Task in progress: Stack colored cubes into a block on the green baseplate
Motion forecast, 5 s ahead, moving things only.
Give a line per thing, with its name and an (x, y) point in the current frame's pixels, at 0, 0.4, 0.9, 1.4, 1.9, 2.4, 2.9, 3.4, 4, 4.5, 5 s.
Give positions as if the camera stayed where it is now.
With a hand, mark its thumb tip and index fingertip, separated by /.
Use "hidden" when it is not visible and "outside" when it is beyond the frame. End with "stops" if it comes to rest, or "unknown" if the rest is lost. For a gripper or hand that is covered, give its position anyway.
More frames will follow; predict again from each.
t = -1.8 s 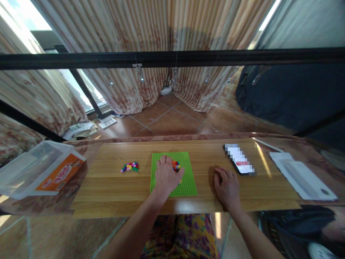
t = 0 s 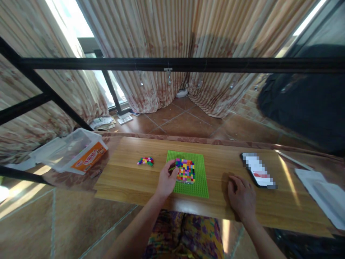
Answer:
left hand: (178, 169)/(177, 162) (147, 167)/(152, 164) (151, 165)/(153, 164) (183, 160)/(185, 159) (191, 160)/(192, 163) (191, 160)/(192, 166) (191, 160)/(192, 166) (190, 163)/(193, 161) (192, 160)/(191, 165) stops

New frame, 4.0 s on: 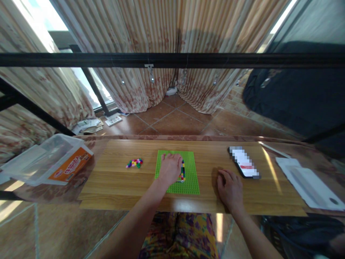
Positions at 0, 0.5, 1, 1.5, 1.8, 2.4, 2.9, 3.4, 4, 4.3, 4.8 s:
left hand: (181, 158)/(181, 164) (181, 158)/(180, 163) (183, 157)/(180, 163) (183, 158)/(180, 165) (182, 157)/(182, 157) (136, 173)/(138, 168) (139, 170)/(139, 169) (142, 167)/(143, 168) (178, 161)/(182, 161) (180, 160)/(185, 153) (182, 161)/(187, 158)

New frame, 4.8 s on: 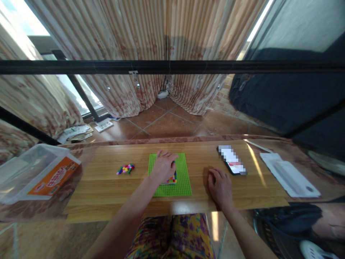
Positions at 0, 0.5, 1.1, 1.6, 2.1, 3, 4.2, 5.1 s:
left hand: (173, 164)/(179, 160) (173, 164)/(178, 166) (175, 162)/(178, 163) (174, 162)/(177, 164) (170, 164)/(175, 159) (148, 174)/(151, 170) (150, 177)/(154, 174) (149, 177)/(153, 174)
right hand: (210, 176)/(209, 171) (211, 176)/(209, 171) (211, 176)/(209, 171) (210, 176)/(208, 172) (210, 176)/(208, 172) (177, 161)/(173, 160) (176, 160)/(171, 163) (198, 184)/(197, 178)

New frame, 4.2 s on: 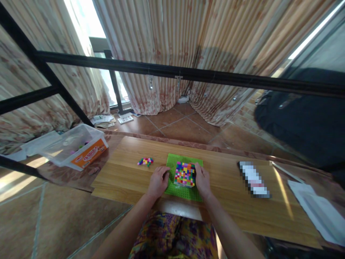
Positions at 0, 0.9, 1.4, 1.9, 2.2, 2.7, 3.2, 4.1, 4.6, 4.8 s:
bunch of small colored cubes: (146, 162) (146, 162) (146, 162) (146, 162) (146, 162) (146, 162) (146, 162) (162, 169) (161, 173) (161, 172)
left hand: (167, 174)/(171, 171) (166, 173)/(171, 171) (167, 172)/(172, 169) (166, 171)/(171, 169) (166, 171)/(171, 169) (166, 174)/(171, 172) (163, 169)/(166, 163) (163, 171)/(168, 170) (161, 174)/(166, 172) (160, 174)/(166, 172)
right hand: (196, 163)/(189, 166) (213, 193)/(212, 187) (215, 190)/(212, 184) (216, 189)/(211, 180) (215, 189)/(211, 179) (216, 193)/(211, 182) (216, 192)/(213, 184) (218, 185)/(215, 181) (166, 174)/(165, 173) (166, 171)/(165, 171)

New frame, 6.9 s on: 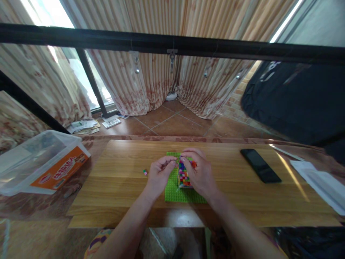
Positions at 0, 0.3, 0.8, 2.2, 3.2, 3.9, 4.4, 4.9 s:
left hand: (176, 163)/(177, 161) (171, 161)/(172, 160) (177, 167)/(181, 165) (178, 168)/(184, 167) (175, 165)/(178, 159) (174, 163)/(174, 153) (173, 166)/(175, 158) (176, 168)/(179, 159)
right hand: (184, 158)/(180, 157) (187, 160)/(185, 160) (182, 163)/(180, 163) (180, 163)/(182, 164) (187, 158)/(182, 156) (184, 160)/(181, 159) (185, 164)/(182, 165) (184, 163)/(183, 161)

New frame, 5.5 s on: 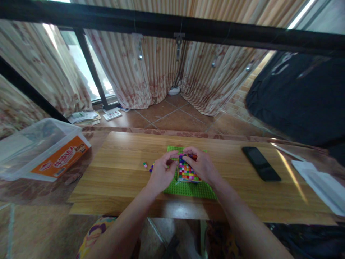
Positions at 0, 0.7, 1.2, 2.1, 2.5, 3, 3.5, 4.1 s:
small pink cube: (146, 165) (146, 166) (165, 158) (181, 154) (195, 148) (197, 146) (198, 147) (188, 155)
small green cube: (144, 163) (144, 163) (154, 161) (175, 157) (173, 157) (175, 157) stops
left hand: (176, 163)/(180, 153) (141, 166)/(148, 165) (163, 158)/(165, 159) (175, 159)/(178, 153) (172, 158)/(175, 155) (174, 159)/(177, 157) stops
right hand: (184, 157)/(182, 153) (194, 151)/(191, 148) (184, 157)/(180, 155) (181, 157)/(178, 157) (194, 149)/(194, 150) (195, 149)/(190, 146) (194, 150)/(192, 147) (188, 157)/(183, 158)

